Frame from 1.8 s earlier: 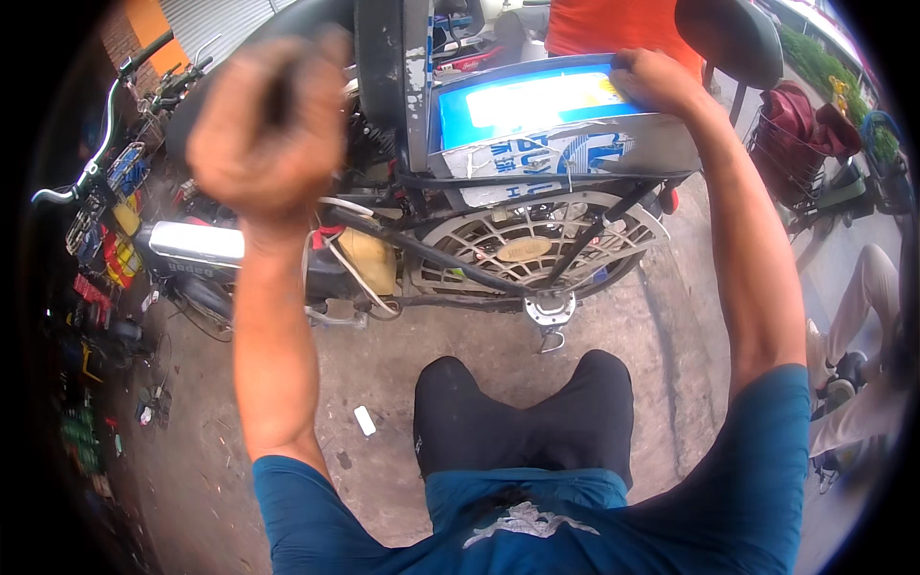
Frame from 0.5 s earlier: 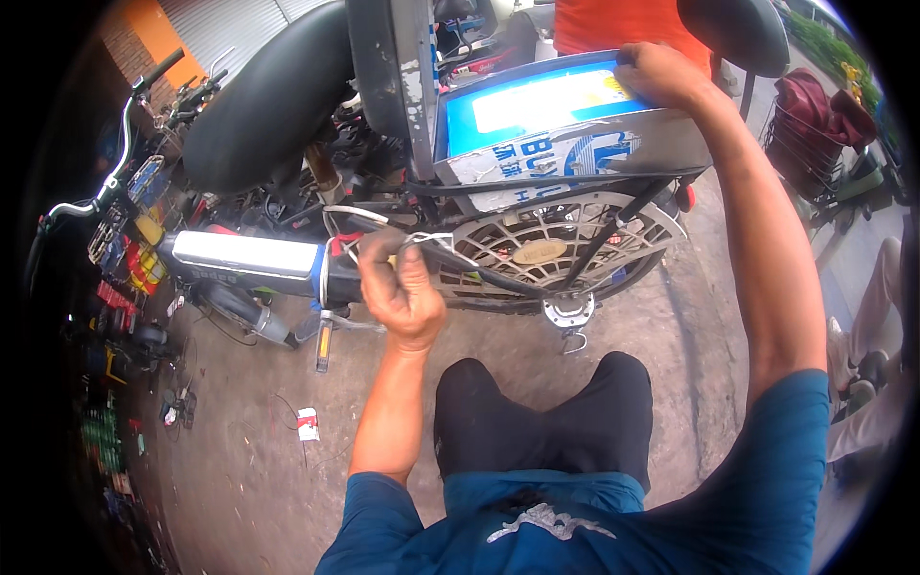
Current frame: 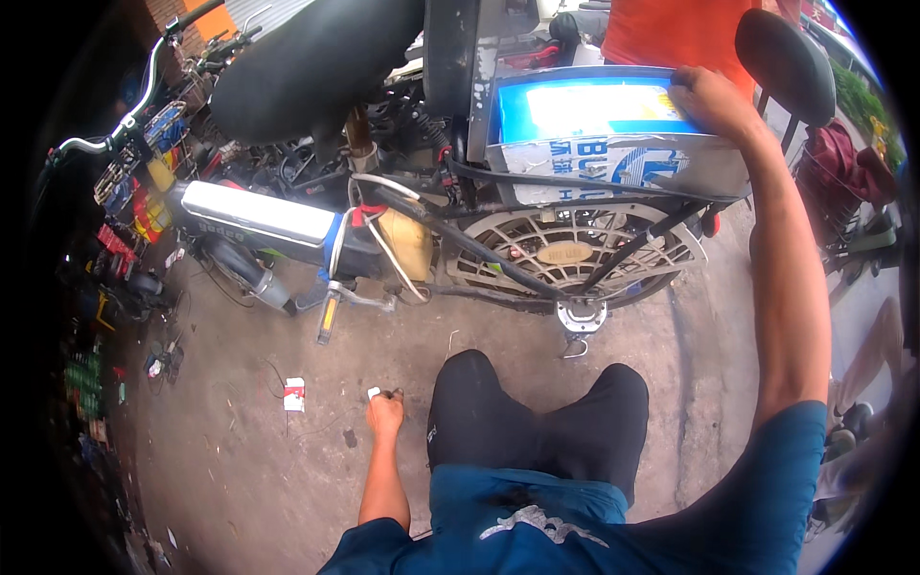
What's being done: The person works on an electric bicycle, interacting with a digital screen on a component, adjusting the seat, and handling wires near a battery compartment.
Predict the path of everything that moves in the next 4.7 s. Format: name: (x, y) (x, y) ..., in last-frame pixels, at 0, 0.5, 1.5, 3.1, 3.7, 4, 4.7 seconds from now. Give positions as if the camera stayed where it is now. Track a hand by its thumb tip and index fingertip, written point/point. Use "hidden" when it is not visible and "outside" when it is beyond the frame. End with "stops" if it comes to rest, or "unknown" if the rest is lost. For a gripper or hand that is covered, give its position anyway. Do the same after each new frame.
left hand: (402, 391)/(395, 393) (485, 352)/(481, 350) (516, 379)/(511, 377) (522, 379)/(516, 376) (513, 366)/(509, 365) (432, 254)/(428, 249) (402, 157)/(412, 153)

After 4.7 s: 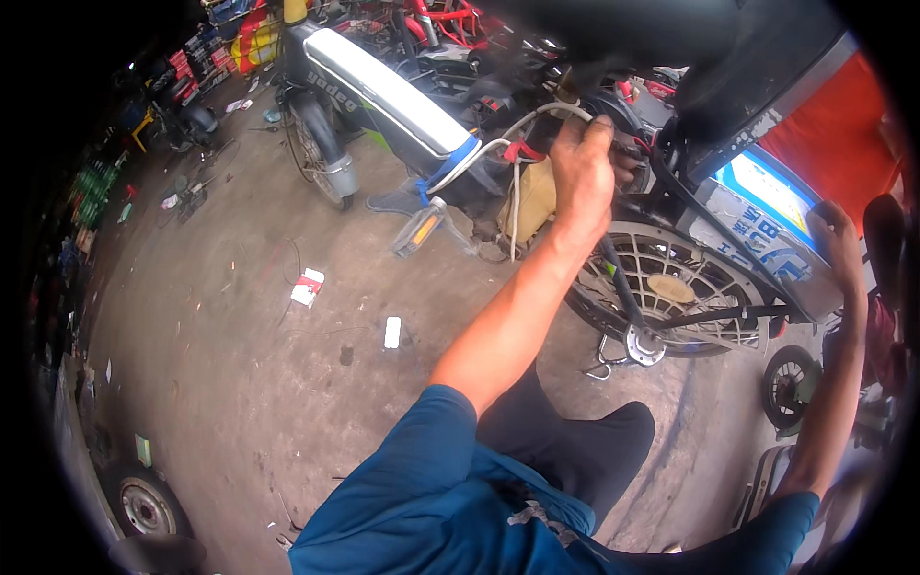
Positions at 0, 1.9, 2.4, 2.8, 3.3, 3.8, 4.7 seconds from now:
red and black battery cable with connector: (632, 147) (615, 171) stops
left hand: (615, 128)/(618, 129) (473, 349)/(467, 342) (513, 372)/(509, 364) (524, 373)/(520, 365) (505, 373)/(503, 369) (503, 374)/(502, 369) (507, 365)/(506, 358)

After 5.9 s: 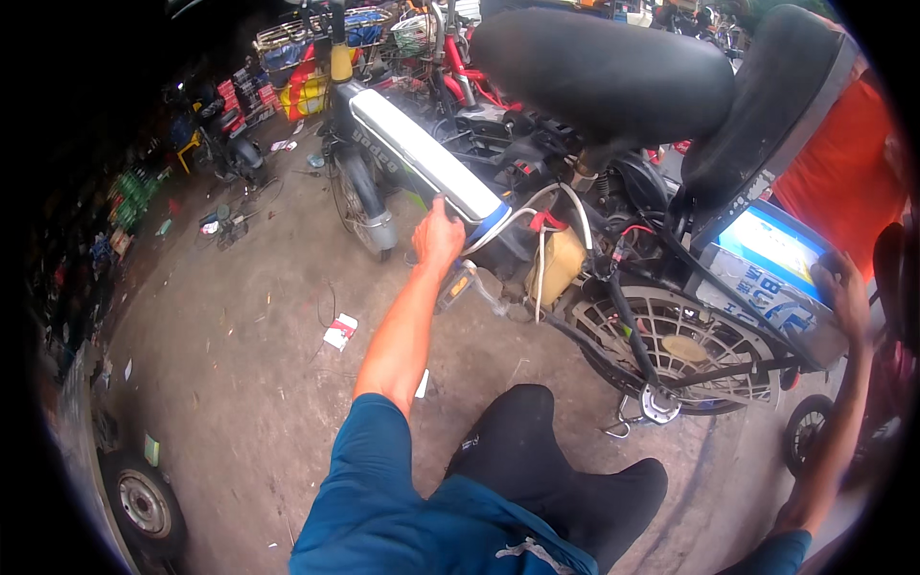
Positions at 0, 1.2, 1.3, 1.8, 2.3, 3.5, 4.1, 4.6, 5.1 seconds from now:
left hand: (455, 222)/(442, 199) (545, 399)/(543, 392) (544, 399)/(543, 392) (539, 399)/(538, 391) (541, 398)/(541, 389) (541, 397)/(540, 389) (597, 432)/(600, 417) (743, 336)/(744, 276) (758, 329)/(735, 267)
right hand: (821, 268)/(826, 269) (818, 262)/(823, 259) (818, 261)/(824, 258) (812, 266)/(820, 262) (825, 269)/(825, 256) (828, 265)/(828, 255) (818, 276)/(825, 264) (823, 268)/(816, 285) (815, 288)/(812, 305)

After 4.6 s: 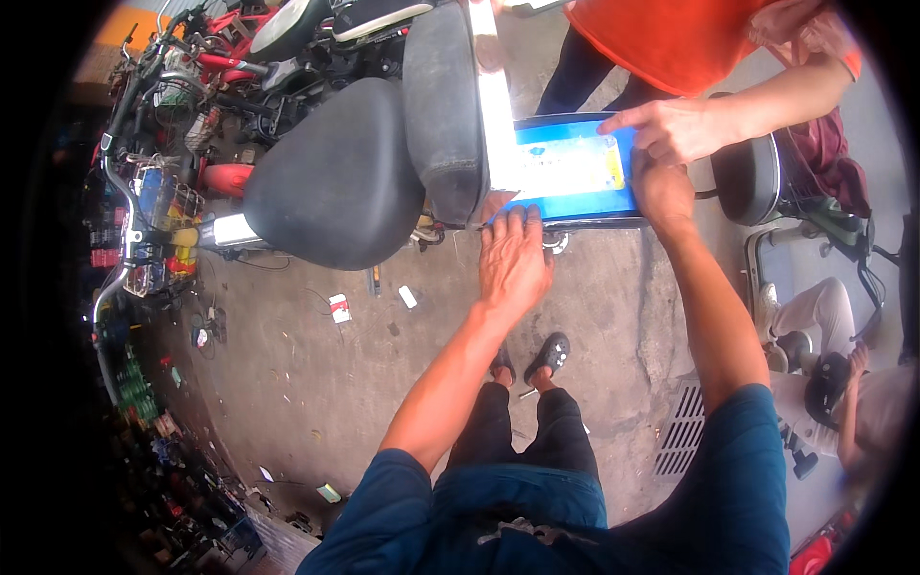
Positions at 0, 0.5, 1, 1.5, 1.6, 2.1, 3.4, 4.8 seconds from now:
left hand: (544, 252)/(530, 206) (562, 232)/(529, 182) (561, 232)/(534, 181) (558, 232)/(537, 181) (559, 240)/(543, 189) (328, 156)/(323, 153) (376, 144)/(373, 133) (378, 143)/(369, 138)
right hand: (632, 143)/(638, 140) (635, 147)/(647, 146) (637, 152)/(647, 154) (636, 148)/(650, 149) (635, 150)/(650, 154) (635, 148)/(659, 149) (635, 157)/(645, 149) (655, 159)/(663, 144)

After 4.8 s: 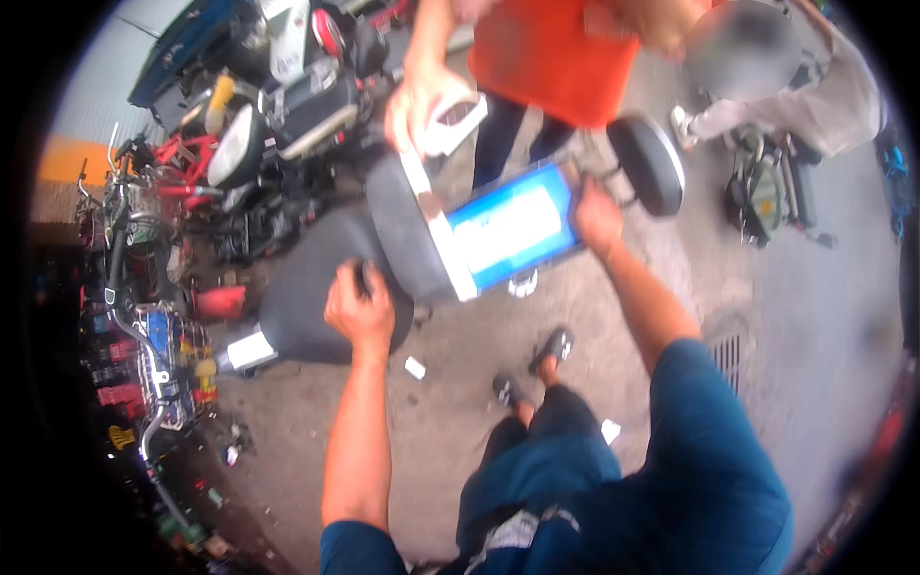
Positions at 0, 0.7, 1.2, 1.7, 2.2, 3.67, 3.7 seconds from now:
left hand: (372, 265)/(364, 263) (380, 265)/(369, 268) (465, 486)/(464, 485) (445, 503)/(447, 504) (428, 459)/(427, 458) (469, 491)/(469, 490) (475, 496)/(475, 495)
right hand: (582, 198)/(585, 182) (568, 198)/(571, 186) (570, 283)/(573, 286) (473, 385)/(477, 368) (613, 374)/(616, 375) (552, 328)/(552, 328) (547, 323)/(548, 323)

